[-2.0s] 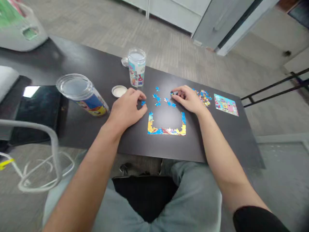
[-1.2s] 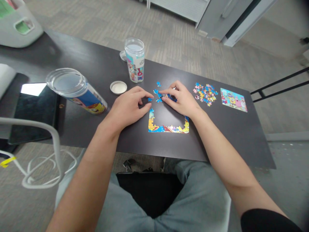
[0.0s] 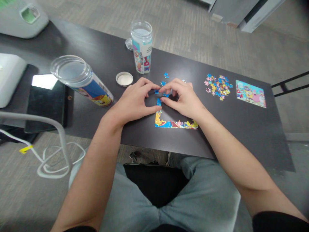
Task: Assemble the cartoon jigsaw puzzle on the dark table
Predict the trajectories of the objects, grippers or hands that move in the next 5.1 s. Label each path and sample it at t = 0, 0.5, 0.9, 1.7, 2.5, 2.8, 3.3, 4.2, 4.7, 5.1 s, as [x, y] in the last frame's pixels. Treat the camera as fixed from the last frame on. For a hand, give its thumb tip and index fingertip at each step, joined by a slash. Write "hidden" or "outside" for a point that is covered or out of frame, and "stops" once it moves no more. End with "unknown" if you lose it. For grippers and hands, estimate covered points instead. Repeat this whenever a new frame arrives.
blue puzzle piece with white streak: [163, 83] [163, 83] [163, 83] [163, 83] [163, 83] [163, 83] [163, 83] [168, 88] [169, 91] [167, 92]
blue puzzle piece with white lines: [163, 95] [168, 91] [168, 96] [166, 100] [168, 98] [169, 99] stops
left hand: [159, 108]/[161, 92] [154, 96]/[160, 90] [156, 96]/[163, 87] [157, 98]/[161, 89] [156, 97]/[161, 88] [155, 97]/[161, 88] [155, 98]/[161, 88] [157, 95]/[159, 87] stops
right hand: [162, 98]/[159, 95] [168, 95]/[167, 91] [170, 98]/[170, 94] [167, 104]/[164, 96] [170, 101]/[165, 96] [171, 98]/[165, 97] [170, 102]/[171, 97] [168, 89]/[167, 88] [169, 90]/[172, 92] [168, 94]/[169, 91]

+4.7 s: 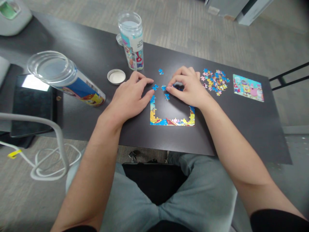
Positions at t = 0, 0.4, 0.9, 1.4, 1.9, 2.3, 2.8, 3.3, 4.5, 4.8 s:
blue puzzle piece with white streak: [164, 88] [162, 89] [162, 90] [165, 95] stops
left hand: [152, 92]/[153, 84] [151, 93]/[154, 85] [153, 93]/[158, 86] [161, 101]/[163, 99] [161, 102]/[164, 99] [159, 101]/[164, 98] [160, 102]/[164, 99] [160, 102]/[164, 99] [155, 94]/[155, 88] [151, 92]/[156, 85]
right hand: [164, 88]/[168, 89] [163, 91]/[164, 88] [165, 98]/[168, 90] [170, 98]/[171, 93] [168, 99]/[169, 94] [168, 99]/[170, 94] [168, 99]/[170, 95] [167, 100]/[168, 95] [167, 94]/[167, 90] [165, 87]/[162, 73]

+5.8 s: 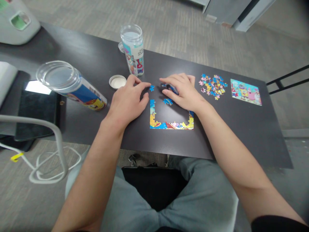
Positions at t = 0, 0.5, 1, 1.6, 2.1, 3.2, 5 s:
blue puzzle piece: [163, 85] [163, 89] [165, 91] [158, 100] [156, 103] stops
left hand: [145, 95]/[150, 86] [145, 96]/[150, 87] [145, 95]/[150, 87] [151, 98]/[150, 88] [150, 99]/[150, 88] [151, 98]/[152, 89] [150, 95]/[151, 88]
right hand: [162, 91]/[156, 82] [167, 88]/[160, 86] [164, 91]/[167, 88] [160, 103]/[158, 98] [158, 106]/[156, 102] [163, 106]/[165, 102] [183, 85]/[184, 84]

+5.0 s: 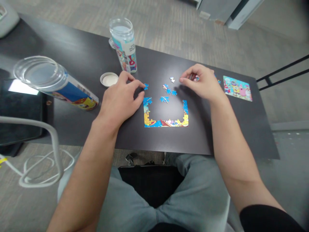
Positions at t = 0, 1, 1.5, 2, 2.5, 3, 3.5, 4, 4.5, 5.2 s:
blue edge puzzle piece: [168, 92] [170, 90] [173, 90] [173, 90] [171, 90] [154, 101] stops
left hand: [144, 94]/[145, 86] [143, 93]/[141, 89] [142, 94]/[141, 89] [143, 93]/[141, 89] [144, 94]/[142, 89] [148, 98]/[143, 90] [145, 96]/[142, 90] [145, 97]/[142, 90] [147, 96]/[143, 90] [151, 90]/[145, 89]
right hand: [178, 83]/[179, 81] [167, 95]/[169, 90] [169, 94]/[173, 90] [169, 95]/[172, 90] [165, 94]/[173, 89] [152, 100]/[153, 99] [152, 103]/[154, 99] [153, 103]/[155, 100] [155, 101]/[155, 98] [158, 97]/[160, 90]

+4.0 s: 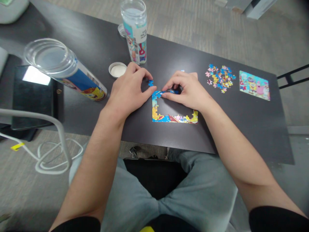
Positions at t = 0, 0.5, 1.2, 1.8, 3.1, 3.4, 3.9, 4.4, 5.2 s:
blue puzzle piece: [151, 83] [151, 83] [156, 83] [167, 94] stops
left hand: [153, 89]/[151, 82] [155, 89]/[151, 82] [160, 82]/[154, 81] [162, 95]/[159, 90] [159, 97]/[160, 93] [163, 97]/[160, 93] [163, 97]/[160, 94] [165, 97]/[160, 94] [162, 95]/[159, 93]
right hand: [161, 96]/[163, 93] [163, 95]/[163, 92] [166, 90]/[169, 83] [164, 94]/[167, 92] [167, 98]/[165, 93] [173, 99]/[173, 92] [170, 101]/[175, 95] [165, 100]/[172, 94] [189, 87]/[195, 83]

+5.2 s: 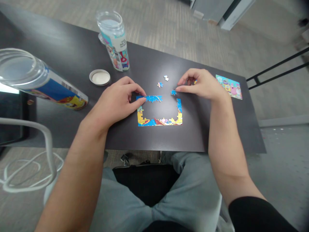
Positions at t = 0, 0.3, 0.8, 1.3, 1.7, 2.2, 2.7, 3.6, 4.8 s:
blue edge puzzle piece: [173, 93] [173, 92] [172, 92] [171, 94] [166, 99] stops
white and blue puzzle piece: [166, 78] [166, 78] [166, 78] [166, 78] [166, 78] [166, 78] [166, 78] [166, 78] [170, 101]
right hand: [173, 92]/[178, 87] [168, 97]/[173, 93] [167, 100]/[173, 93] [166, 100]/[172, 95] [162, 104]/[168, 99] [162, 107]/[167, 99] [161, 103]/[167, 97] [166, 80]/[165, 73] [166, 104]/[170, 99]

